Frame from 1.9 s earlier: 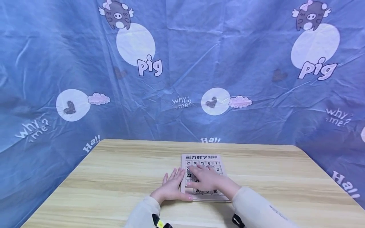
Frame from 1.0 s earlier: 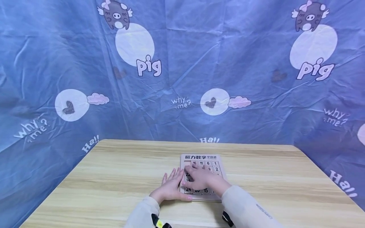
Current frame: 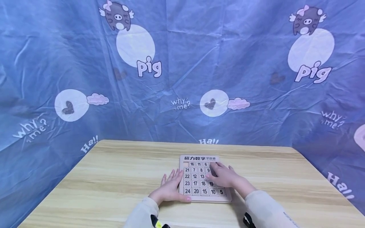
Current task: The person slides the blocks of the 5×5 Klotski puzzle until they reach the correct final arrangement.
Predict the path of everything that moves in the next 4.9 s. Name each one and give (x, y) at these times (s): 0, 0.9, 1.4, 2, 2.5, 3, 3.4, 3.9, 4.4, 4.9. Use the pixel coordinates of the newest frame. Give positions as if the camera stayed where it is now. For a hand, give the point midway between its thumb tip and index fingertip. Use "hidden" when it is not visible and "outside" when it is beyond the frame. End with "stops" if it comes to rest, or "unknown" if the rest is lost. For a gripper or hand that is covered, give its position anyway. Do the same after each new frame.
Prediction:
number 5 tile: (221, 191) (221, 191) (221, 191) (219, 184) stops
number 10 tile: (213, 191) (213, 191) (213, 191) (213, 191) (213, 191) (218, 191) (222, 191) stops
number 24 tile: (188, 191) (188, 191) (188, 191) (188, 191) (187, 190) (192, 190) (194, 190) stops
right hand: (212, 170) (216, 192) (223, 206) (218, 200) (186, 205) (191, 206) unknown

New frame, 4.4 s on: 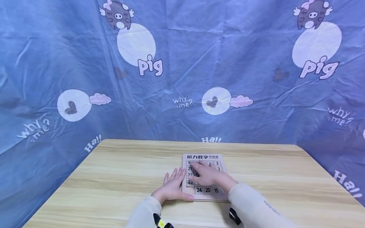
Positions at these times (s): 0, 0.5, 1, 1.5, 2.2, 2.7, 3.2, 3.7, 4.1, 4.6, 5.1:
number 10 tile: (225, 190) (225, 190) (225, 190) (225, 190) (225, 190) (224, 190) (224, 190) (222, 183) stops
number 21 tile: (190, 168) (189, 171) (188, 178) stops
number 23 tile: (190, 182) (190, 186) (190, 190) (190, 190) (190, 190) (190, 190) (190, 190) (190, 190) (190, 190) (190, 190) (198, 190)

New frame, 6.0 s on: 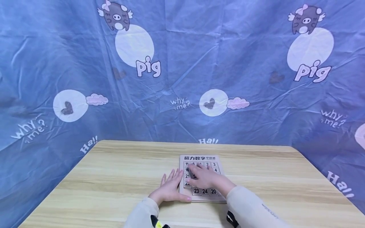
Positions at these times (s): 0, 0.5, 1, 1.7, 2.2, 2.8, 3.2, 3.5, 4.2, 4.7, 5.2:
number 10 tile: (219, 184) (219, 184) (219, 184) (219, 184) (219, 184) (219, 184) (219, 184) (219, 184) (218, 178) stops
number 15 tile: hidden hidden hidden (222, 192) (222, 192) (222, 192) (222, 192) (221, 191) (220, 185) stops
number 22 tile: (187, 183) (187, 183) (188, 191) stops
right hand: (190, 173) (186, 172) (187, 178) (214, 170) (211, 170) (208, 171) (215, 194) (223, 209) (222, 202) (206, 199) (188, 206)

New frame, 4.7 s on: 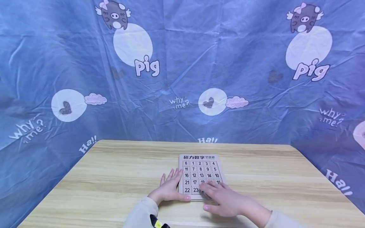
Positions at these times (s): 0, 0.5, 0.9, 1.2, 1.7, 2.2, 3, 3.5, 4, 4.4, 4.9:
number 11 tile: (186, 169) (186, 169) (186, 169) (186, 169) (186, 169) (187, 169) (188, 173) (189, 176) stops
number 16 tile: (186, 175) (186, 175) (186, 175) (186, 175) (186, 175) (188, 175) (188, 180) (189, 183) stops
number 20 tile: (213, 191) (213, 191) (218, 190) (221, 190) hidden hidden hidden (223, 190) stops
number 22 tile: (187, 190) (187, 189) (193, 189) (195, 189) stops
right hand: (205, 198) (187, 205) (192, 205) (197, 205) (189, 187) (185, 172) (186, 177) (207, 171) (213, 172) (211, 173) (206, 174)

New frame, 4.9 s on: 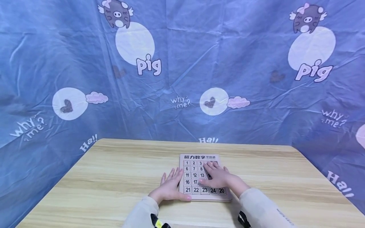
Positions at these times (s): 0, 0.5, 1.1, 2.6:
number 20 tile: (221, 191) (221, 190) (221, 190) (219, 183)
right hand: (205, 173) (211, 177) (223, 208) (187, 204)

